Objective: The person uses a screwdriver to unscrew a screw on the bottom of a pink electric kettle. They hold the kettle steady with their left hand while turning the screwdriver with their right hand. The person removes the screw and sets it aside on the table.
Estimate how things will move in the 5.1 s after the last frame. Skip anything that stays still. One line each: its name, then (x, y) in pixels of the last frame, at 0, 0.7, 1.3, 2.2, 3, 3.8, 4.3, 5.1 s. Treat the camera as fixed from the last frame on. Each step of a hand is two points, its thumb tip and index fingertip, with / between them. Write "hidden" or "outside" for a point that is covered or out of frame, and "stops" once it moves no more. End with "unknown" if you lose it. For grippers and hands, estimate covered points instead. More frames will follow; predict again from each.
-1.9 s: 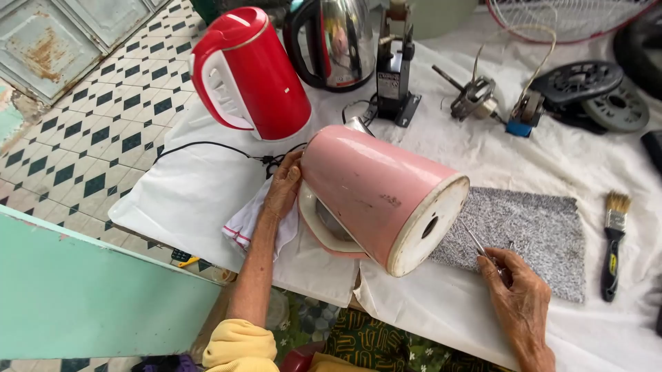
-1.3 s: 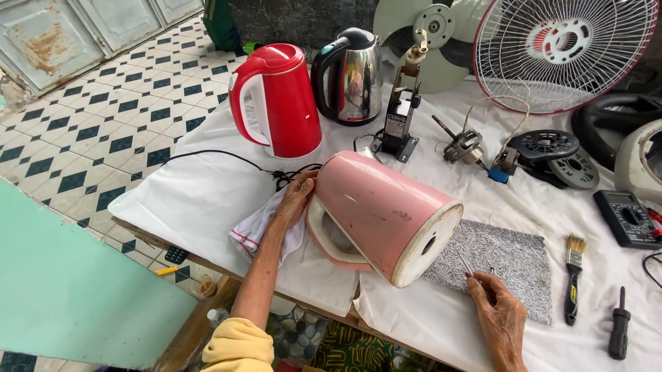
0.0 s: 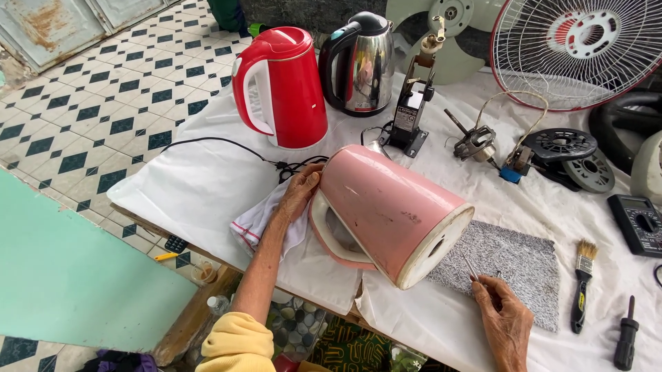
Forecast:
pink electric kettle: (391, 215) (386, 215) (379, 213) (376, 216) stops
thin clear-handled screwdriver: (476, 277) (481, 279) (471, 272) (473, 268) (476, 265) (472, 256) (476, 263) (480, 264)
right hand: (476, 288)/(478, 279) (480, 292)/(484, 279) (464, 278)/(470, 267) (466, 271)/(470, 260) (474, 271)/(474, 258) (481, 266)/(471, 252) (477, 271)/(469, 254) (477, 271)/(476, 258)

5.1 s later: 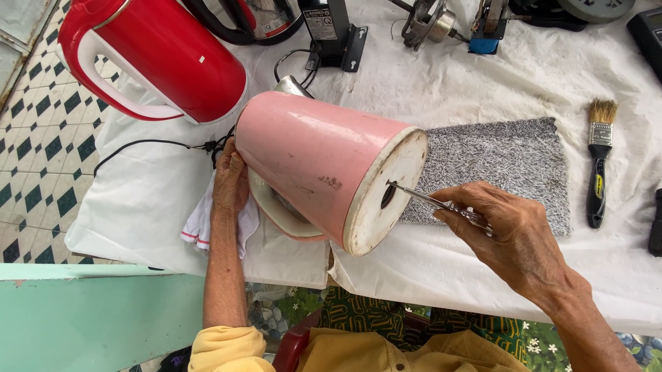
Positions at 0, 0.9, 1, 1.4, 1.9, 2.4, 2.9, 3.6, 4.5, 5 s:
right hand: (438, 216)/(435, 200) (437, 219)/(435, 195) (437, 213)/(437, 205) (436, 209)/(437, 196) (430, 204)/(439, 201) (433, 205)/(438, 201) (451, 216)/(436, 200) (437, 216)/(439, 205) (449, 214)/(437, 201) (440, 207)/(439, 199)

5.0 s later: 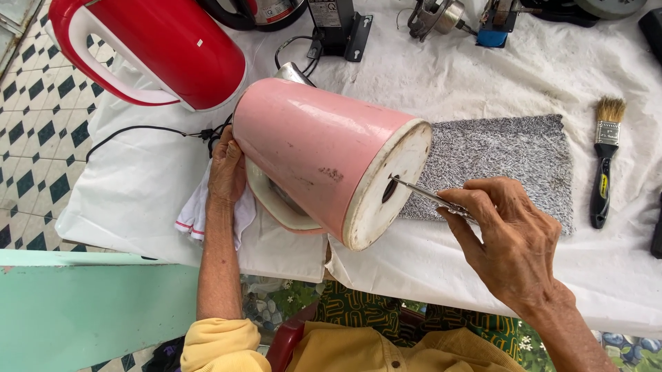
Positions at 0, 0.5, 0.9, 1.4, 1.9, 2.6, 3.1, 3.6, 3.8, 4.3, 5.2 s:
thin clear-handled screwdriver: (441, 200) (443, 202) (444, 204) (430, 200) (453, 201) (433, 208) (429, 207) (429, 207) (428, 207) (424, 210) (418, 213)
right hand: (445, 203)/(445, 194) (444, 209)/(439, 198) (443, 212)/(441, 194) (441, 206)/(440, 198) (444, 208)/(451, 194) (433, 212)/(429, 205) (433, 213)/(428, 205) (436, 214)/(428, 206) (435, 214)/(427, 208) (426, 221)/(424, 208) (421, 224)/(416, 212)

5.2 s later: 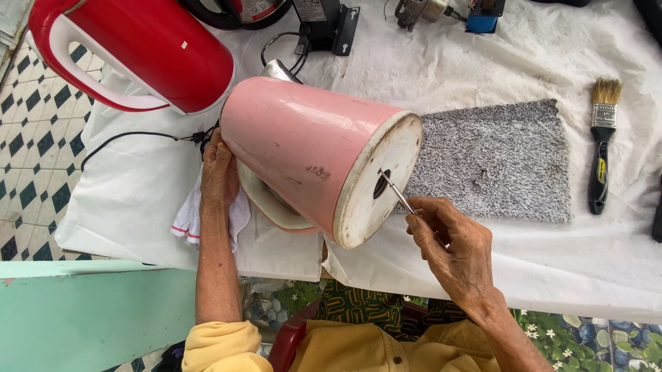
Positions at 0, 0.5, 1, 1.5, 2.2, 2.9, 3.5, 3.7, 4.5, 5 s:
thin clear-handled screwdriver: (410, 209) (408, 205) (421, 198) (425, 192) (429, 196) (436, 202) (430, 198) stops
right hand: (413, 220)/(408, 208) (415, 217)/(409, 206) (432, 205)/(417, 209) (432, 191)/(428, 189) (439, 207)/(421, 188) (431, 213)/(427, 192) (434, 203)/(425, 187) (437, 207)/(423, 189) (429, 210)/(430, 194) (433, 213)/(436, 203)

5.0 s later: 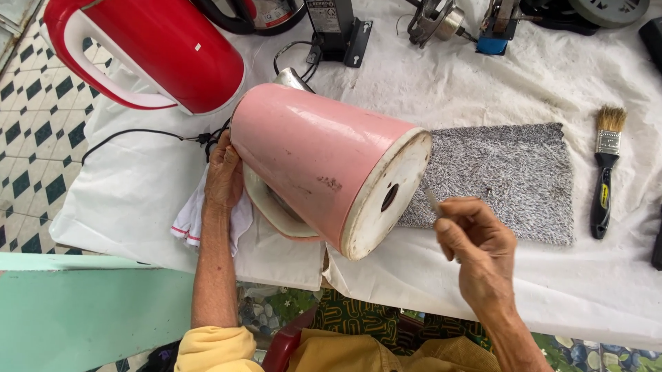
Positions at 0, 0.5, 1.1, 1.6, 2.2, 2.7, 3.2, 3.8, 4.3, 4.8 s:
right hand: (441, 225)/(445, 215) (431, 224)/(432, 214) (432, 221)/(430, 212) (432, 222)/(432, 214) (433, 221)/(431, 212) (429, 225)/(430, 216) (429, 223)/(428, 213) (428, 222)/(427, 212) (427, 223)/(427, 214) (433, 222)/(430, 211)

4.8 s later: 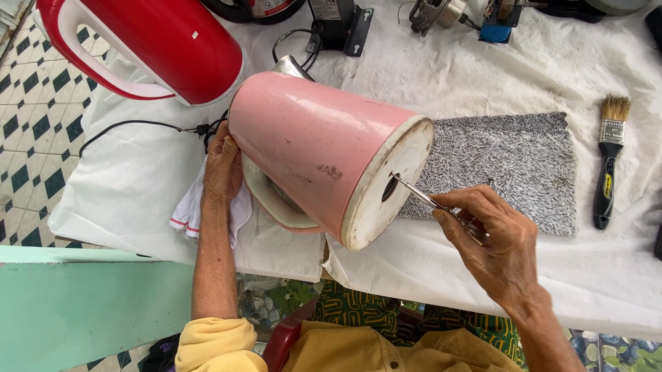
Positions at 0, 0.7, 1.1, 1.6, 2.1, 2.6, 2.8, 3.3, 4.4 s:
thin clear-handled screwdriver: (440, 207) (441, 199) (443, 198) (438, 195) (440, 201) (452, 215) (433, 203) (423, 192) (439, 203)
right hand: (436, 212)/(433, 202) (446, 213)/(443, 202) (444, 216)/(440, 196) (453, 203)/(435, 202) (458, 214)/(426, 188) (452, 206)/(426, 202) (445, 215)/(425, 197) (440, 217)/(428, 192) (456, 217)/(436, 196)

